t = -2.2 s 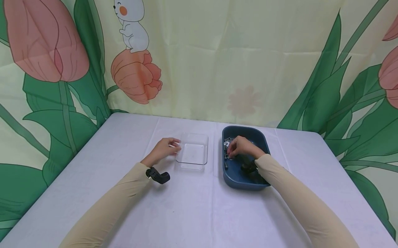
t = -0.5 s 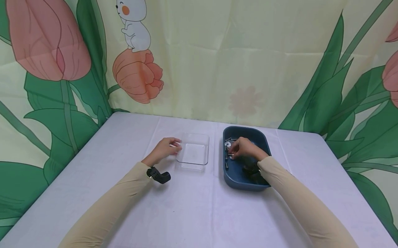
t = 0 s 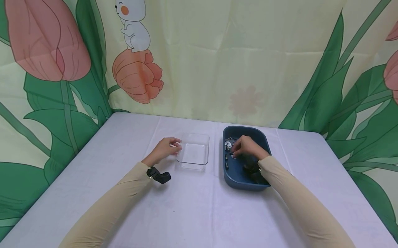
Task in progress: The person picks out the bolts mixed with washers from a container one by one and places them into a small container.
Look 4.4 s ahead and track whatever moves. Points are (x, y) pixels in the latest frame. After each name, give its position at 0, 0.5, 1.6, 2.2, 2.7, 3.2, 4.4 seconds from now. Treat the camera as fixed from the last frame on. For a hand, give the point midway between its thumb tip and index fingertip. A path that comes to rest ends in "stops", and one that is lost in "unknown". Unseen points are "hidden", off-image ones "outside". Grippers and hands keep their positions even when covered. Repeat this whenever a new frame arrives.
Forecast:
small silver bolt: (232, 154) (230, 151) (227, 142) (223, 132) (213, 131) (205, 131) (202, 167)
right hand: (235, 154) (234, 153) (230, 141) (226, 133) (216, 132) (207, 133) (199, 133)

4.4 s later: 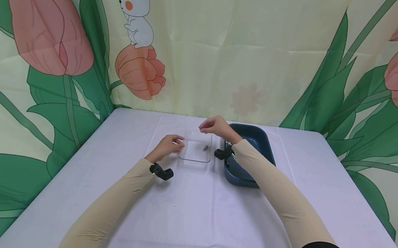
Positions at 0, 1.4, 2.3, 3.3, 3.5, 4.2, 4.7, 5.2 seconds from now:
small silver bolt: (228, 163) (228, 163) (228, 163) (228, 162) (228, 162) (228, 161) (229, 155) (234, 148)
right hand: (201, 130) (233, 149) (232, 160) (230, 159) (229, 158) (230, 157) (229, 153) (236, 145)

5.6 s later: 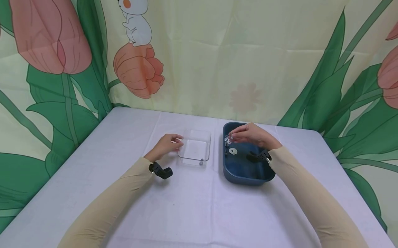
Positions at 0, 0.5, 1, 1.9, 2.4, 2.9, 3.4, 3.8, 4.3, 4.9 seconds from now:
small silver bolt: (229, 138) (218, 130) (207, 130) (203, 145) stops
right hand: (233, 136) (221, 128) (210, 128) (207, 130) (215, 128) (227, 133) (233, 141) (232, 147) (231, 149) (229, 149)

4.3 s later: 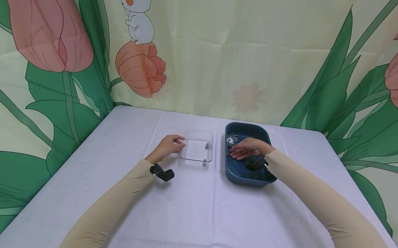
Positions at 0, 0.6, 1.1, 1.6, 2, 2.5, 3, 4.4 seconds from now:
small silver bolt: (229, 153) (229, 153) (228, 153) (228, 153) (228, 153) (230, 148) (233, 144) (220, 128)
right hand: (234, 149) (232, 150) (231, 151) (230, 150) (231, 149) (232, 145) (235, 141) (224, 126)

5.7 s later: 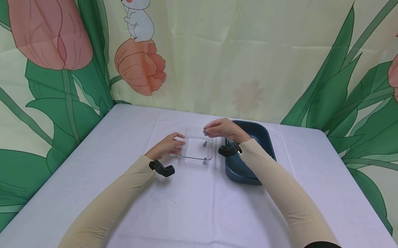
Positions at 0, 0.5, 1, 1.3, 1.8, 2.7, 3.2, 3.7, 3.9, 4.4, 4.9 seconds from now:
small silver bolt: (205, 132) (199, 134) (194, 161) stops
right hand: (208, 130) (200, 132) (200, 132) (202, 131) (205, 129) (230, 131) (234, 138) (234, 139) (233, 140) stops

